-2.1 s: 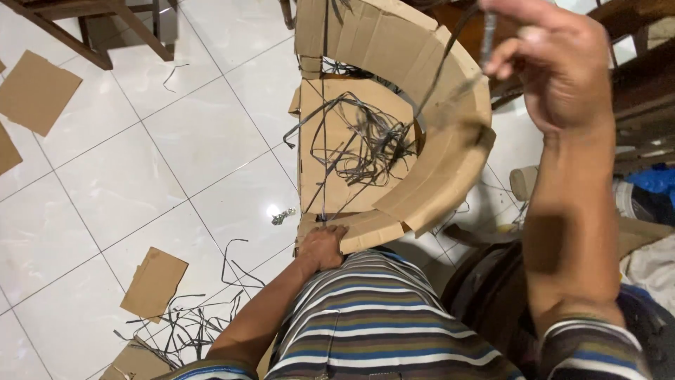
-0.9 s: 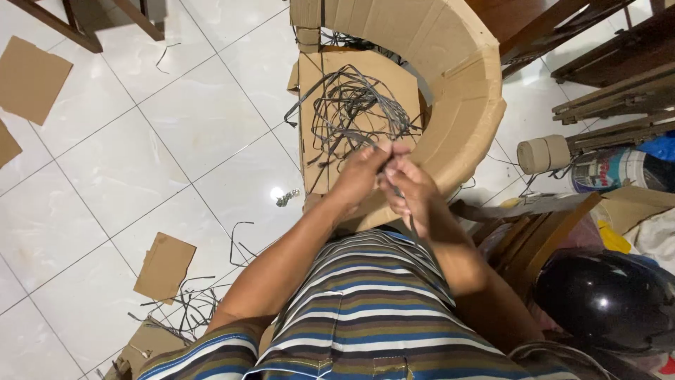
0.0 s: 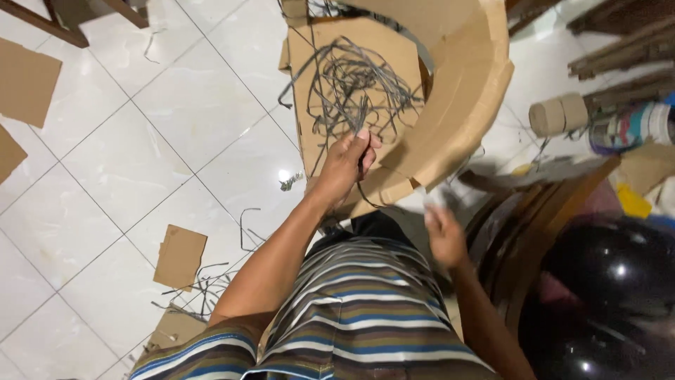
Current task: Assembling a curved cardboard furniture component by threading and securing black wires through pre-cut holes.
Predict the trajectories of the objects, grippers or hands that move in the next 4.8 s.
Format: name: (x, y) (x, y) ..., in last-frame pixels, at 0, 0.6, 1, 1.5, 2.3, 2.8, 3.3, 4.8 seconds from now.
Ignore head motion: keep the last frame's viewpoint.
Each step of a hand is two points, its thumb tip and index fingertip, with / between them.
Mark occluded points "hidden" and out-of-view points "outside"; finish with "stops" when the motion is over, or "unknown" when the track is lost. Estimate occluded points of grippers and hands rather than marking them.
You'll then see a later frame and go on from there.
black plastic tying strip: (361, 179) (375, 173) (370, 169) (361, 178) (362, 183) (356, 201) (432, 230) (392, 213)
left hand: (362, 131)/(377, 146) (353, 158)/(376, 164) (339, 161)/(362, 160) (344, 167)/(361, 168) (249, 171)/(244, 162) (349, 197)/(354, 193) (403, 195)/(388, 175) (417, 140)/(405, 151)
right hand: (426, 218)/(426, 207) (398, 153)/(381, 159) (413, 157)/(392, 160) (405, 167)/(378, 171) (520, 151)/(506, 152) (364, 209)/(358, 218) (545, 248)/(529, 241) (410, 193)/(412, 194)

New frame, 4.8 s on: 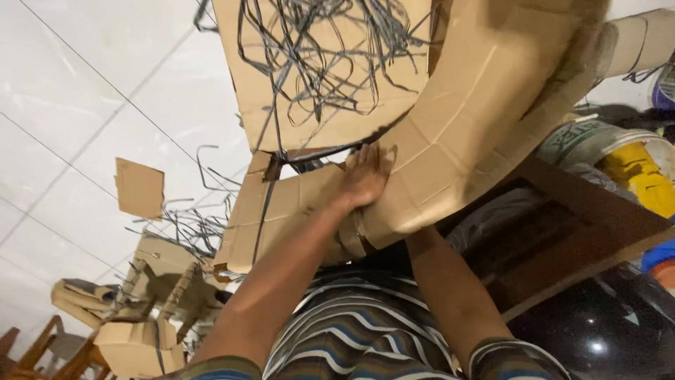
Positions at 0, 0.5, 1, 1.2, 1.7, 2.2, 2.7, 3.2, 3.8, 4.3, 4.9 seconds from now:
black plastic tying strip: (359, 222) (351, 205) (350, 205) (365, 225) (414, 240) (408, 255) (412, 254) (412, 240) (404, 238) (413, 238) (441, 241)
left hand: (399, 153)/(386, 146) (377, 134)/(376, 141) (368, 149)/(378, 153) (387, 187)/(396, 194) (404, 247)/(405, 253) (437, 284)/(433, 272) (427, 262)/(410, 265) (415, 246)/(399, 259) (409, 237)/(397, 250) (417, 252)/(401, 264) (436, 256)/(409, 259)
right hand: (391, 177)/(395, 176) (390, 190)/(389, 184) (412, 218)/(401, 220) (427, 238)/(416, 241) (424, 262)/(416, 263) (438, 267)/(439, 272) (436, 283)/(433, 259) (452, 255)/(444, 243) (400, 267)/(426, 238) (425, 242)/(419, 237) (428, 249)/(433, 242)

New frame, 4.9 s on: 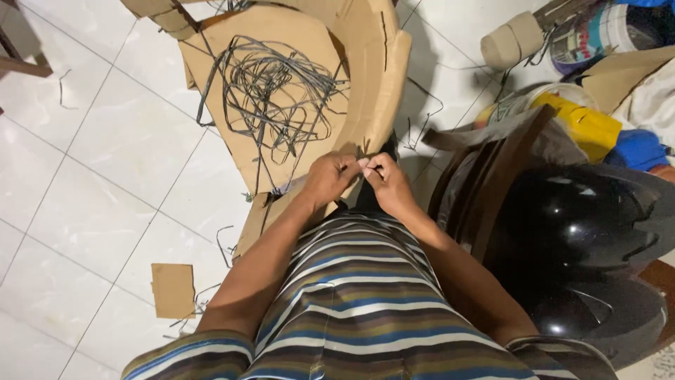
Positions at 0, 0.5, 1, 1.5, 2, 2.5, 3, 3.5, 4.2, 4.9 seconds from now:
black plastic tying strip: (366, 159) (355, 158) (353, 168) (352, 160) (356, 157) (355, 154) (355, 152) (354, 168) (352, 172) (344, 177)
left hand: (362, 165)/(351, 180) (356, 160)/(351, 178) (349, 153)/(339, 177) (353, 146)/(349, 167) (351, 159)/(349, 173) (350, 175)/(348, 172) (352, 169)/(360, 155) (353, 169)/(350, 164) (352, 174)/(353, 162) (340, 183)/(336, 185)
right hand: (364, 172)/(367, 169) (366, 166)/(360, 175) (371, 169)/(369, 176) (362, 172)/(361, 181) (361, 172)/(359, 180) (355, 164)/(361, 170) (359, 170)/(362, 169) (356, 169)/(360, 171) (355, 173)/(358, 177) (351, 176)/(355, 180)

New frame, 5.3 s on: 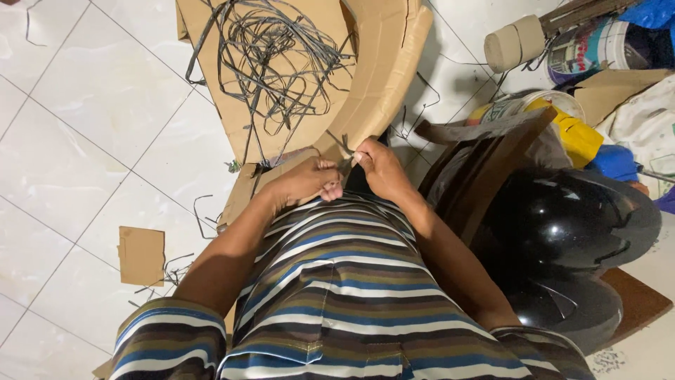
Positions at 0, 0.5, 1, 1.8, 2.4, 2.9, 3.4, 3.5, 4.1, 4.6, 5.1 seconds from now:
black plastic tying strip: (348, 155) (351, 159) (353, 155) (350, 147) (356, 151) (348, 151) (343, 147) (342, 149) (348, 151) (356, 149) (364, 143)
left hand: (340, 177)/(338, 184) (350, 169)/(349, 152) (350, 148)/(346, 152) (331, 132)/(338, 148) (342, 117)/(344, 137) (315, 119)/(322, 133) (265, 139)/(269, 140) (297, 159)/(298, 157) (339, 129)/(347, 139) (349, 124)/(354, 134) (360, 147)/(363, 145)
right hand: (357, 154)/(358, 159) (357, 154)/(357, 160) (357, 152)/(358, 158) (361, 152)/(366, 157) (369, 145)/(361, 153) (362, 162)/(360, 164) (363, 159)/(361, 164) (362, 158)/(360, 163) (366, 152)/(360, 164) (363, 159)/(360, 166) (368, 152)/(366, 157)

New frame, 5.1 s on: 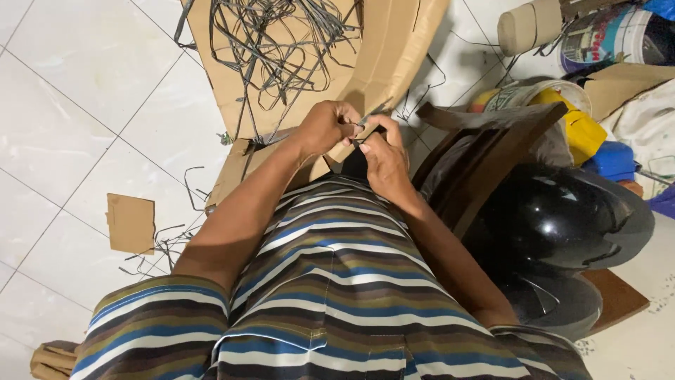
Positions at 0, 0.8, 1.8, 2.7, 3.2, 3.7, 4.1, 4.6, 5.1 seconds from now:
black plastic tying strip: (361, 129) (358, 134) (354, 134) (358, 130) (358, 127) (357, 129) (353, 139) (350, 138) (351, 149)
left hand: (356, 133)/(360, 130) (352, 127)/(352, 137) (353, 132)/(352, 136) (354, 135)/(351, 143) (359, 129)/(352, 127) (352, 129)/(352, 127) (353, 133)/(348, 129) (351, 139)/(344, 132) (355, 133)/(356, 130)
right hand: (364, 140)/(363, 146) (367, 134)/(367, 130) (367, 125)/(359, 134) (366, 130)/(365, 135) (366, 125)/(363, 132) (369, 125)/(367, 131) (357, 146)/(354, 152) (353, 150)/(350, 153) (365, 138)/(358, 146)

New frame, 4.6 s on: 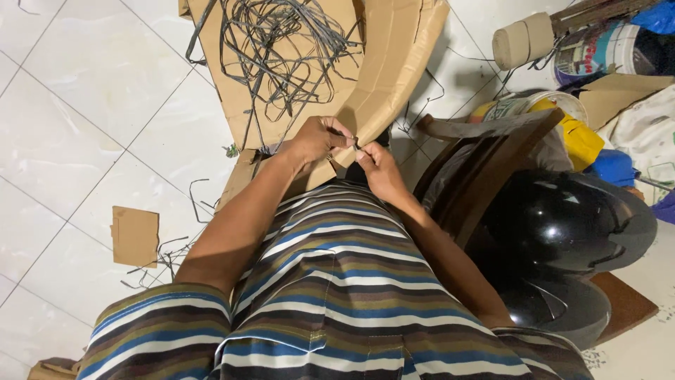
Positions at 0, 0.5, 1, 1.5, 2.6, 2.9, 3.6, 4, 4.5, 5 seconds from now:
black plastic tying strip: (354, 144) (357, 153) (355, 143) (352, 144) (340, 138) stops
black plastic tying strip: hidden hidden hidden hidden hidden hidden (332, 46) (329, 57) outside outside
left hand: (356, 144)/(349, 137) (361, 136)/(362, 134) (350, 139)/(349, 137) (334, 148)/(338, 137) (310, 192)/(303, 158) (313, 190)/(302, 159) (318, 184)/(301, 164) (324, 191)/(299, 166) (320, 182)/(299, 165) (316, 149)/(297, 120)
right hand: (358, 154)/(355, 157) (369, 142)/(364, 150) (361, 141)/(359, 140) (362, 144)/(365, 147) (357, 176)/(353, 172) (351, 177)/(353, 186) (329, 80)/(327, 77) (320, 84)/(321, 85) outside outside

